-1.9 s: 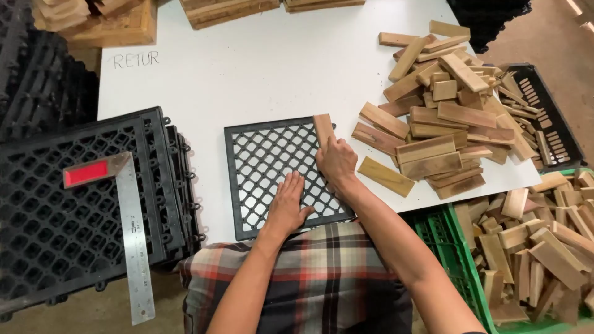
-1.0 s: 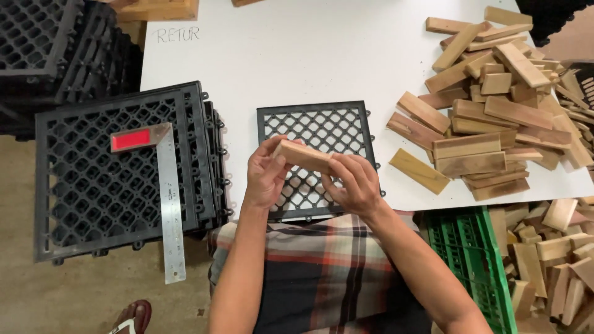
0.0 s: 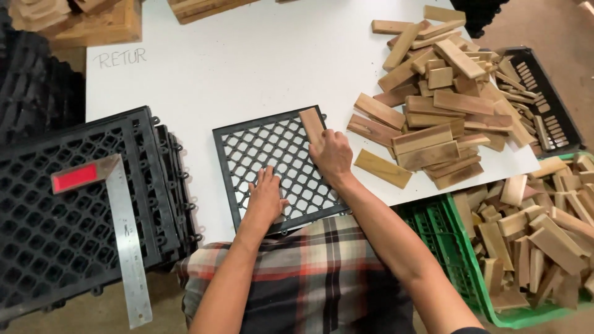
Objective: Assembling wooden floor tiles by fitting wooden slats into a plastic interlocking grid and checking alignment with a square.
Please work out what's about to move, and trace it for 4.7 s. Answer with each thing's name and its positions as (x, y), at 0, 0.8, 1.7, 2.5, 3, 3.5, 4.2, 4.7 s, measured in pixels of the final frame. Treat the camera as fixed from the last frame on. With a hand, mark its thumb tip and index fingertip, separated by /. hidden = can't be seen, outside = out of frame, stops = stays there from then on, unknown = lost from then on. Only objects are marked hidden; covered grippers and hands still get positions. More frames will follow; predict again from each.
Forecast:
brown knotted wooden slat: (373, 132) (373, 132) (274, 172) (205, 106) (140, 101) stops
tan wooden slat with dark patch: (428, 156) (428, 156) (428, 156) (428, 156) (428, 156) (419, 153) (407, 139) (309, 151)
light striped wooden slat: (422, 139) (422, 139) (422, 139) (422, 139) (422, 139) (422, 139) (342, 122) (281, 159)
left hand: (287, 202)/(278, 182) (286, 203)/(278, 183) (264, 164)/(249, 142) (278, 191)/(264, 181) (285, 188)/(262, 170) (374, 137)/(373, 118) (352, 152)/(342, 124) (306, 178)/(291, 158)
right hand: (310, 148)/(323, 137) (309, 140)/(325, 134) (272, 191)/(284, 156) (215, 106)/(207, 93) (216, 107)/(212, 96) (435, 144)/(431, 129) (424, 132)/(431, 119) (321, 126)/(324, 114)

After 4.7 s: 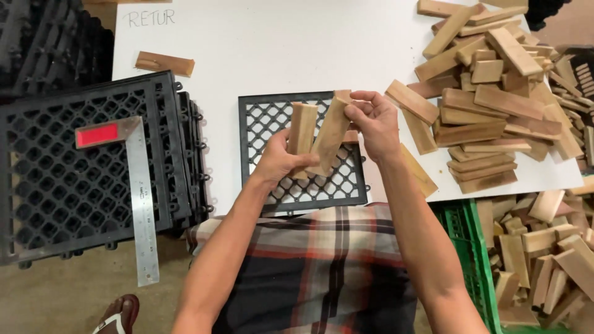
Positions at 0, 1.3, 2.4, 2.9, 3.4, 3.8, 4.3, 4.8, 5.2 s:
tan wooden slat with dark patch: (330, 133) (284, 137) (321, 115) (325, 113) (276, 120) stops
light striped wooden slat: (301, 137) (251, 141) (288, 145) (289, 146) (271, 128) (286, 149) (345, 97) (298, 148) (268, 137)
left hand: (323, 161)/(311, 138) (285, 141)/(275, 130) (297, 148)/(287, 144) (298, 148)/(288, 144) (276, 132)/(265, 131) (299, 150)/(288, 148) (365, 115)/(335, 104) (252, 134)/(253, 111) (248, 127)/(253, 112)
right hand: (346, 108)/(351, 96) (293, 159)/(304, 145) (316, 129)/(328, 122) (315, 120)/(325, 116) (319, 164)/(330, 117) (340, 139)/(328, 117) (351, 117)/(336, 107) (310, 149)/(305, 141) (276, 151)/(275, 132)

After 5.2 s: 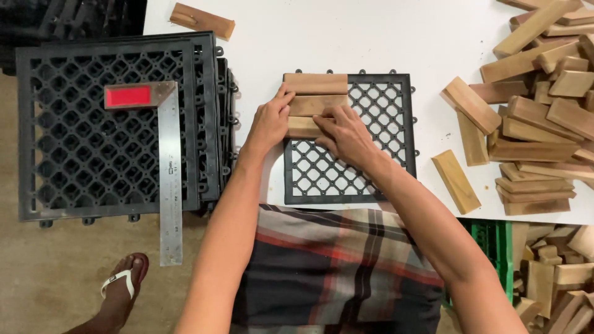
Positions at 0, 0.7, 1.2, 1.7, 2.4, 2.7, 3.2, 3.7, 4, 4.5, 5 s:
light striped wooden slat: (314, 127) (330, 131) stops
dark brown wooden slat: (533, 151) (533, 151) (533, 151) (533, 151) (537, 136) (518, 141) (364, 121) (350, 134) (344, 141) (349, 134) (313, 160)
pale wooden slat: (471, 106) (471, 106) (471, 106) (471, 106) (473, 115) (472, 104) (312, 120) (308, 138) (313, 147) (314, 155) (254, 131)
left hand: (286, 109)/(294, 93) (342, 148)/(331, 91) (324, 139)/(317, 92) (347, 138)/(330, 99) (453, 122)/(460, 108) (460, 113)/(460, 95) (292, 98)/(332, 100) (323, 131)/(322, 110) (340, 158)/(327, 128) (337, 169)/(324, 140) (243, 109)/(255, 104)
right hand: (314, 140)/(316, 118) (337, 141)/(361, 109) (335, 139)/(358, 103) (341, 148)/(355, 107) (526, 153)/(535, 149) (510, 152)/(528, 145) (374, 127)/(371, 108) (361, 139)/(359, 115) (353, 148)/(351, 121) (356, 146)/(360, 123) (327, 159)/(316, 147)

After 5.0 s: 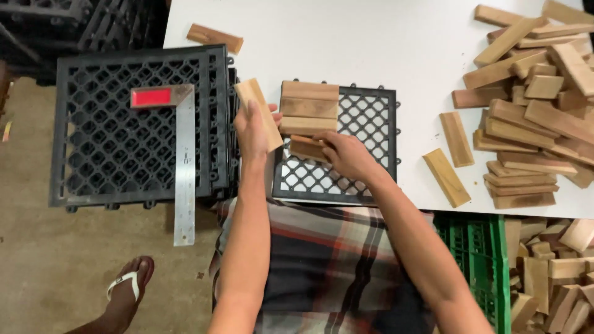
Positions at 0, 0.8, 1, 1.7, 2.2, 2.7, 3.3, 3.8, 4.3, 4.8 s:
pale wooden slat: (259, 115) (292, 104) (350, 89) (346, 117) (324, 143) (302, 169) (320, 154) stops
yellowish wooden slat: (447, 177) (447, 177) (447, 177) (447, 177) (447, 177) (447, 177) (447, 177) (434, 155) (326, 175) (393, 124)
left hand: (249, 102)/(259, 100) (290, 96)/(290, 81) (338, 119)/(338, 93) (301, 155)/(303, 135) (310, 129)/(305, 106) (276, 174)/(282, 159) (328, 182)/(319, 131) (342, 173)/(331, 122) (331, 148)/(328, 115) (389, 130)/(385, 117)
right hand: (325, 149)/(314, 139) (330, 128)/(319, 110) (335, 123)/(345, 90) (343, 143)/(357, 107) (350, 143)/(327, 148) (318, 184)/(314, 168) (334, 170)/(346, 146) (431, 173)/(445, 155) (335, 187)/(331, 165) (383, 143)/(407, 121)

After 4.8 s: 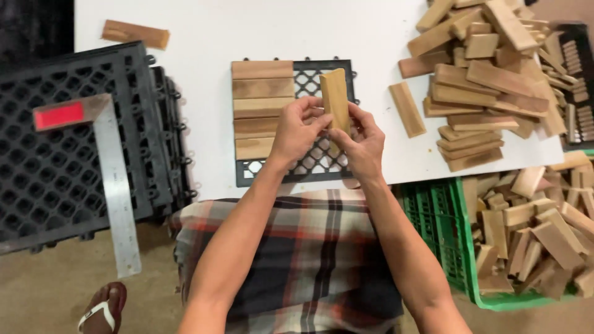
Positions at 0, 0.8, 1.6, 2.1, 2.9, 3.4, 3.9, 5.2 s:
yellowish wooden slat: (336, 108) (280, 167) (274, 168) (273, 174) stops
reddish tan wooden slat: (502, 80) (502, 80) (502, 80) (502, 80) (494, 78) (486, 74) (401, 94) (332, 120)
medium brown wooden slat: (462, 80) (462, 80) (462, 80) (462, 80) (458, 85) (421, 80) (302, 112) (272, 119)
left hand: (334, 115)/(329, 100) (237, 130)/(233, 136) (258, 142)/(249, 119) (306, 144)/(290, 110) (449, 98)/(450, 73) (408, 70)/(406, 90) (321, 125)/(306, 101) (274, 128)/(281, 110)
right hand: (330, 129)/(351, 102) (294, 182)/(284, 152) (285, 183)/(299, 154) (341, 153)/(347, 129) (499, 103)/(508, 79) (500, 100)/(504, 75) (405, 110)/(405, 96) (308, 129)/(307, 125)

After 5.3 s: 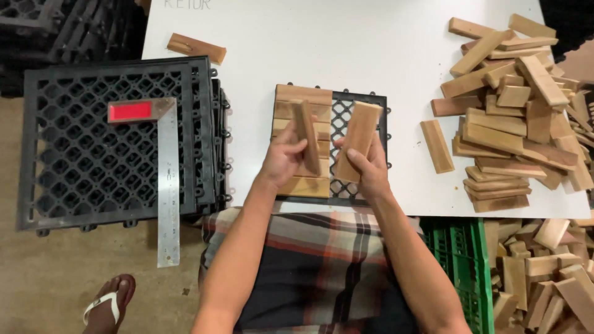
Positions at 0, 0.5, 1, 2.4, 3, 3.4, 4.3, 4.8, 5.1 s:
reddish tan wooden slat: (357, 142) (350, 150) (348, 143) (361, 101) stops
medium brown wooden slat: (307, 138) (299, 140) (302, 145) (342, 145) (389, 141) (372, 139) (366, 117) stops
left hand: (308, 143)/(311, 116) (286, 123)/(318, 126) (298, 126)/(318, 132) (320, 156)/(325, 139) (350, 136)/(351, 119) (346, 135)/(332, 124) (341, 121)/(339, 125) (349, 137)/(329, 102) (366, 140)/(345, 105)
right hand: (347, 150)/(352, 136) (342, 146)/(347, 136) (368, 130)/(341, 122) (338, 158)/(341, 129) (399, 153)/(419, 146) (398, 135)/(402, 130) (377, 130)/(398, 116) (372, 130)/(387, 120) (375, 142)/(388, 120)

